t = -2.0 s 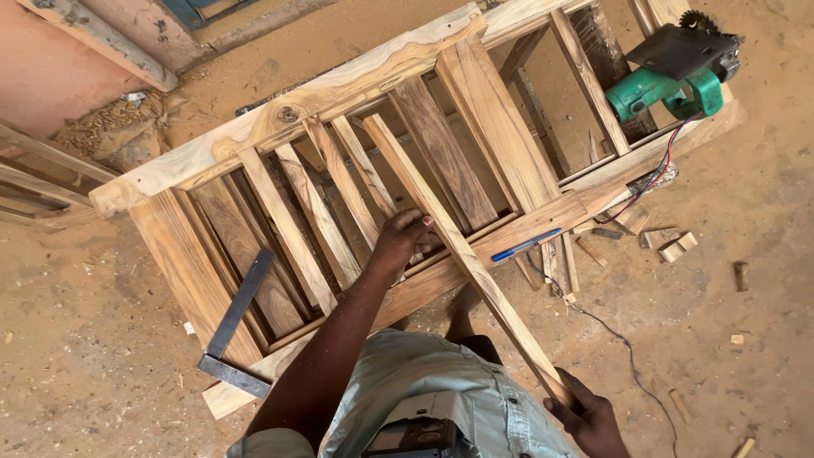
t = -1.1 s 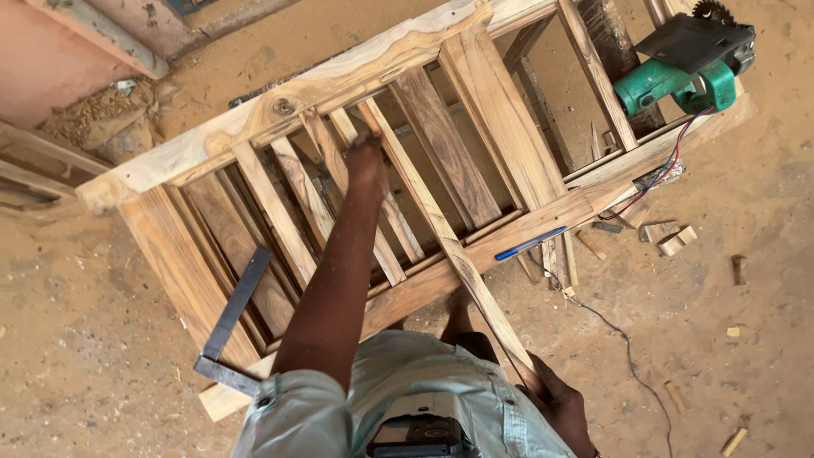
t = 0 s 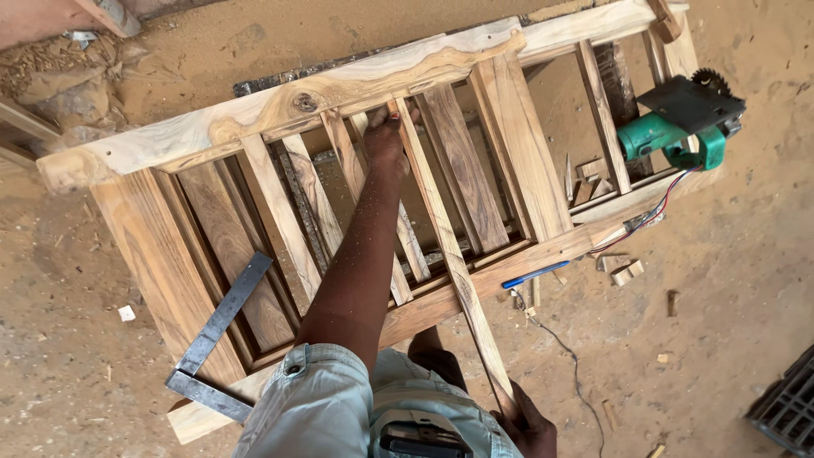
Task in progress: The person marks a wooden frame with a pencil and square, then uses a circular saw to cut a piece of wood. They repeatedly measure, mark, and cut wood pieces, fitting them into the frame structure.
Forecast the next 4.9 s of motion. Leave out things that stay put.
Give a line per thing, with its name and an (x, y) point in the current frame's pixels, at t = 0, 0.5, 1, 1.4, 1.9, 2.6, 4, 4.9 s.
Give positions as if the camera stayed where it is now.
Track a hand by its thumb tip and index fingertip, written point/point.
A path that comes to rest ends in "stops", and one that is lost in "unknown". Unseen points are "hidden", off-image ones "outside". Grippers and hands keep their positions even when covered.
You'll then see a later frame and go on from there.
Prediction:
long thin wooden strip: (455, 261) (453, 261) (457, 262) (456, 263) (454, 265) (450, 261) (486, 19) (338, 342)
blue pen: (534, 275) (534, 275) (534, 275) (534, 275) (534, 275) (534, 275) (534, 275) (509, 272)
left hand: (397, 110)/(402, 103) (395, 112)/(399, 102) (395, 109)/(400, 101) (399, 113)/(400, 103) (398, 113)/(401, 105) (393, 110)/(399, 107) (487, 91)/(432, 6) (444, 272)/(431, 240)
right hand: (495, 414)/(513, 383) (497, 413)/(511, 383) (502, 415)/(515, 384) (501, 415)/(516, 385) (498, 415)/(511, 385) (496, 412)/(510, 383) (549, 278)/(549, 257) (527, 263)/(522, 254)

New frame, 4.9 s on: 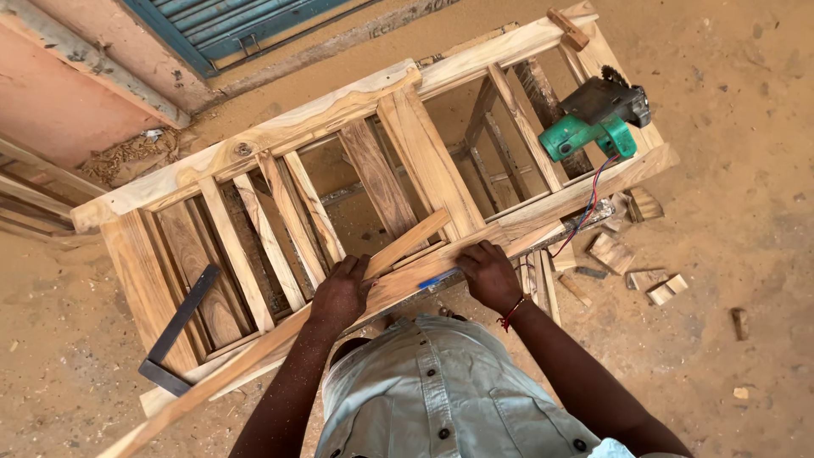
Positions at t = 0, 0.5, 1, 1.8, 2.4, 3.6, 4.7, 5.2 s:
long thin wooden strip: (277, 337) (277, 205) (330, 154) (422, 267) (420, 278) outside (464, 338) (464, 338)
short pale wooden slat: (551, 290) (551, 290) (551, 290) (551, 290) (551, 290) (551, 290) (643, 264) (599, 324)
blue pen: (440, 279) (486, 238) (483, 307) (497, 426) (493, 426) outside (628, 295) (605, 367)
left hand: (376, 282)/(365, 255) (266, 136)/(291, 145) (218, 6)/outside (383, 191)/(379, 207) (382, 203)/(383, 217) (506, 256)/(505, 243) (551, 338)/(546, 329) (541, 337)/(537, 327)
right hand: (467, 271)/(458, 263) (478, 256)/(477, 249) (455, 326)/(461, 276) (490, 429)/(501, 389) (485, 432)/(497, 394) outside (622, 301)/(633, 303) (591, 372)/(573, 365)

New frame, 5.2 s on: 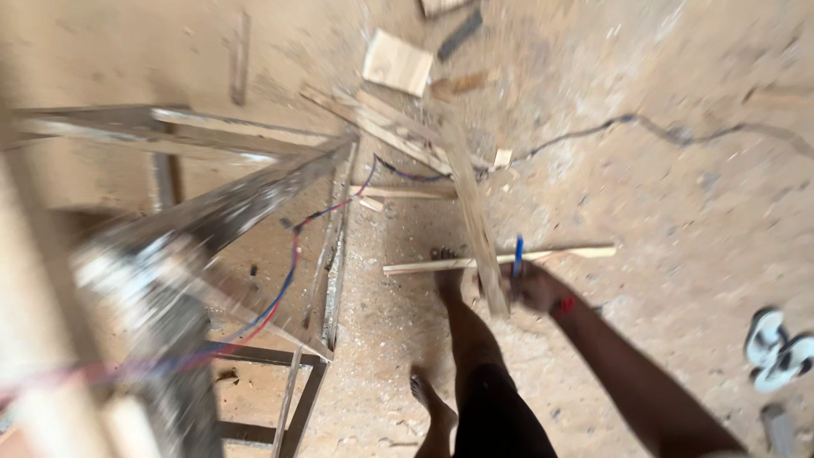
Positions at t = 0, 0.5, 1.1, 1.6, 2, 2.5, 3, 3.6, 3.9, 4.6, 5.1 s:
short pale wooden slat: (474, 214) (275, 213) (106, 438) (125, 421) outside outside outside outside (174, 433) (179, 418) (175, 419)
blue pen: (518, 254) (379, 409) outside outside outside outside outside outside outside outside outside
left hand: (397, 361)/(388, 347) outside outside outside outside outside outside outside outside (144, 454)/(158, 435) (144, 455)/(159, 429)
right hand: (505, 281)/(489, 279) (340, 440)/(342, 414) outside outside outside outside outside outside outside outside outside

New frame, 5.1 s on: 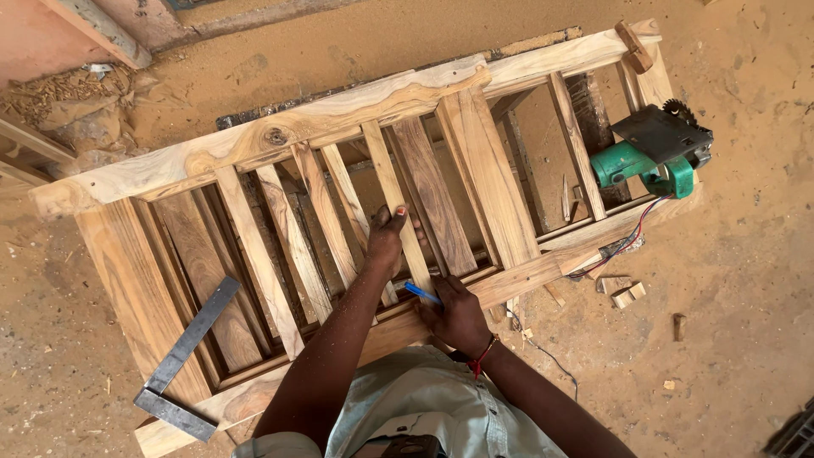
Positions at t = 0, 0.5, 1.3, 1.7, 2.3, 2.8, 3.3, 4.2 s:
short pale wooden slat: (399, 210) (398, 209) (398, 206) (398, 207) (439, 227) (500, 260) (515, 257) (522, 210)
blue pen: (422, 294) (423, 287) (422, 295) (423, 294) (459, 313) (684, 240) (639, 201) (694, 174)
left hand: (402, 206)/(409, 206) (402, 207)/(408, 208) (401, 208)/(410, 218) (401, 208)/(412, 216) (442, 218)/(446, 195) (509, 274)/(502, 243) (522, 272)/(511, 240) (537, 233)/(510, 196)
right hand: (421, 307)/(431, 277) (424, 307)/(433, 279) (422, 306)/(435, 273) (424, 307)/(435, 273) (461, 333)/(457, 304) (665, 237)/(658, 233) (639, 187)/(610, 192) (654, 162)/(659, 157)

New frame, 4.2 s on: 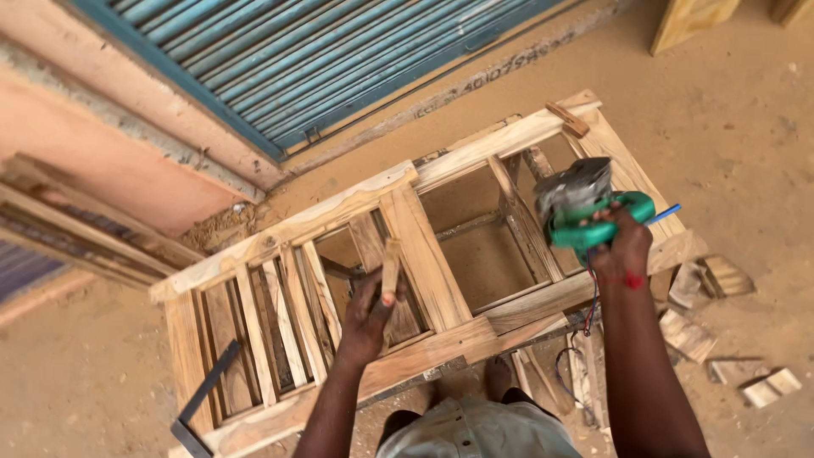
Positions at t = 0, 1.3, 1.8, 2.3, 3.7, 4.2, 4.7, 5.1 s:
short pale wooden slat: (390, 272) (410, 249) (409, 259) (413, 262) (322, 325) (314, 340) (344, 319) (343, 315)
blue pen: (663, 215) (621, 340) (621, 346) (622, 346) hidden hidden (600, 301) (605, 286)
green circular saw: (585, 207) (504, 354) (500, 359) (498, 356) (583, 226) (559, 245) (565, 243) (566, 234)
left hand: (393, 290)/(392, 263) (405, 286)/(405, 256) (417, 297)/(406, 265) (425, 306)/(415, 268) (318, 334)/(313, 324) (306, 346)/(303, 328) (339, 325)/(332, 305) (339, 325)/(327, 304)
right hand: (609, 210)/(613, 204) (582, 347)/(536, 313) (579, 357)/(534, 319) (576, 353)/(534, 317) (616, 255)/(611, 255) (590, 268)/(582, 268) (600, 266)/(585, 263) (605, 255)/(587, 252)

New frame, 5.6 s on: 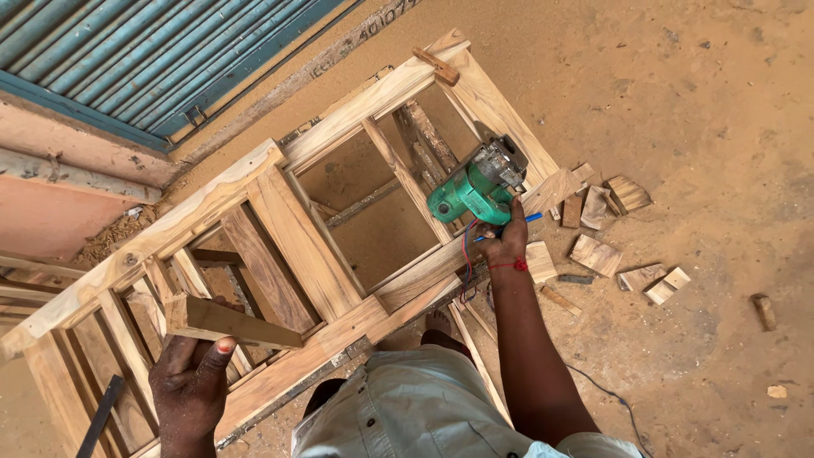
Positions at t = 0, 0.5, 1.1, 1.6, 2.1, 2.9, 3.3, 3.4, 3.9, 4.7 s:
short pale wooden slat: (235, 324) (224, 318) (261, 273) (283, 269) (289, 267) (294, 267) (290, 267) (289, 267) (284, 263) (268, 257)
blue pen: (524, 221) (535, 224) (354, 327) (310, 338) (304, 339) (311, 325) (307, 326) (307, 325) (305, 323) (291, 320)
left hand: (231, 336)/(214, 311) (221, 337)/(207, 312) (206, 250)/(220, 243) (274, 247)/(283, 238) (281, 248)/(288, 238) (289, 246)/(298, 244) (286, 250)/(296, 246) (286, 251)/(296, 246) (282, 253)/(294, 250) (276, 255)/(291, 258)
right hand: (519, 198)/(500, 201) (535, 208)/(503, 212) (337, 354)/(338, 301) (307, 344)/(305, 306) (305, 343)/(308, 306) (306, 333)/(306, 299) (307, 335)/(307, 301) (309, 335)/(309, 301) (309, 336)/(308, 299) (295, 329)/(297, 292)

